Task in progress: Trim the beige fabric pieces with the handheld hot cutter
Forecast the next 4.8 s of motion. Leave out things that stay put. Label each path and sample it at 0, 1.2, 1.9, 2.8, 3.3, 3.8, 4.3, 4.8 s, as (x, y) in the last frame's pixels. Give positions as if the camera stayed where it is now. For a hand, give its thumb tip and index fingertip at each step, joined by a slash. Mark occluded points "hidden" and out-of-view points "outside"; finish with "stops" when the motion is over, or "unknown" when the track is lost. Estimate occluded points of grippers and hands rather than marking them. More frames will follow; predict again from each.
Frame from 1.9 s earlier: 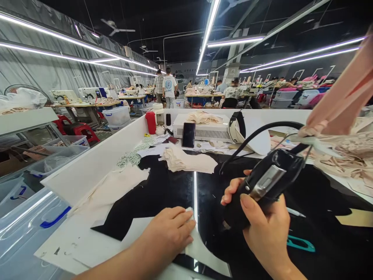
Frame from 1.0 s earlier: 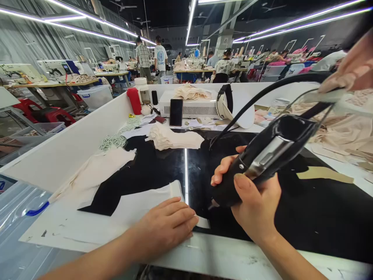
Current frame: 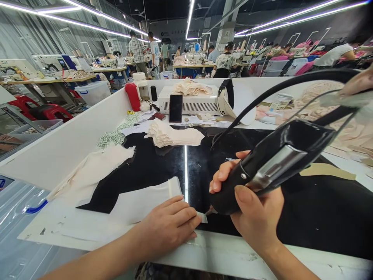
black handheld hot cutter: (271, 165) (264, 180) (271, 163) (265, 163) (262, 168) (269, 173) (274, 168) (261, 138)
beige fabric piece: (152, 206) (158, 205) (155, 204) (156, 204) (156, 203) (157, 203) (156, 204) (177, 201)
left hand: (199, 232)/(200, 218) (191, 226)/(190, 213) (190, 225)/(192, 213) (191, 226)/(193, 213) (192, 227)/(193, 213) (191, 226)/(193, 213) (185, 221)/(191, 207) (174, 216)/(178, 214)
right hand: (231, 178)/(237, 158) (238, 184)/(242, 165) (235, 173)/(243, 153) (228, 175)/(239, 154) (224, 183)/(231, 160) (231, 185)/(239, 162) (230, 180)/(240, 160) (228, 144)/(238, 143)

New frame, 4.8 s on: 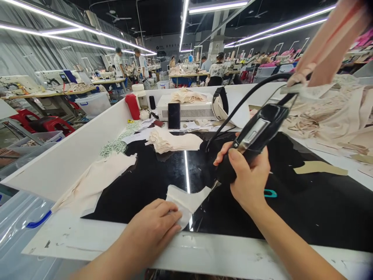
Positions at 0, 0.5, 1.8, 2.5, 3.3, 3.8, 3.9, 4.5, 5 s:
black handheld hot cutter: (254, 140) (238, 147) (226, 156) (224, 161) (233, 152) (237, 158) (241, 159) (257, 175) (249, 182)
beige fabric piece: (181, 206) (173, 212) (169, 215) (169, 218) (174, 208) (176, 212) (177, 213) (177, 213) (181, 215)
left hand: (179, 221)/(182, 220) (188, 209)/(198, 195) (187, 215)/(196, 196) (185, 215)/(198, 197) (174, 217)/(181, 219) (168, 198)/(184, 198) (173, 195)/(188, 195) (178, 197)/(185, 196) (179, 199)/(184, 199)
right hand: (226, 147)/(235, 146) (211, 155)/(221, 154) (198, 165)/(208, 159) (198, 174)/(204, 160) (206, 165)/(213, 160) (209, 171)/(214, 162) (212, 175)/(217, 161) (227, 188)/(234, 168) (237, 187)/(239, 165)

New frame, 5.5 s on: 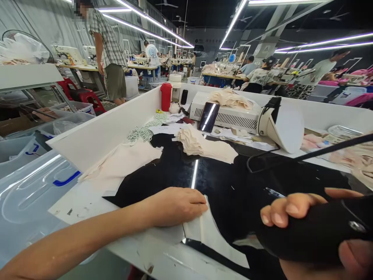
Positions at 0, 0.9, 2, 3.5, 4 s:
black handheld hot cutter: (330, 213) (295, 168) (324, 181) (326, 196) outside
beige fabric piece: (198, 229) (199, 231) (198, 230) (195, 226) (188, 217)
left hand: (198, 207)/(203, 214) (199, 210)/(204, 215) (201, 212)/(203, 214) (199, 223)/(202, 225) (213, 240)/(212, 236)

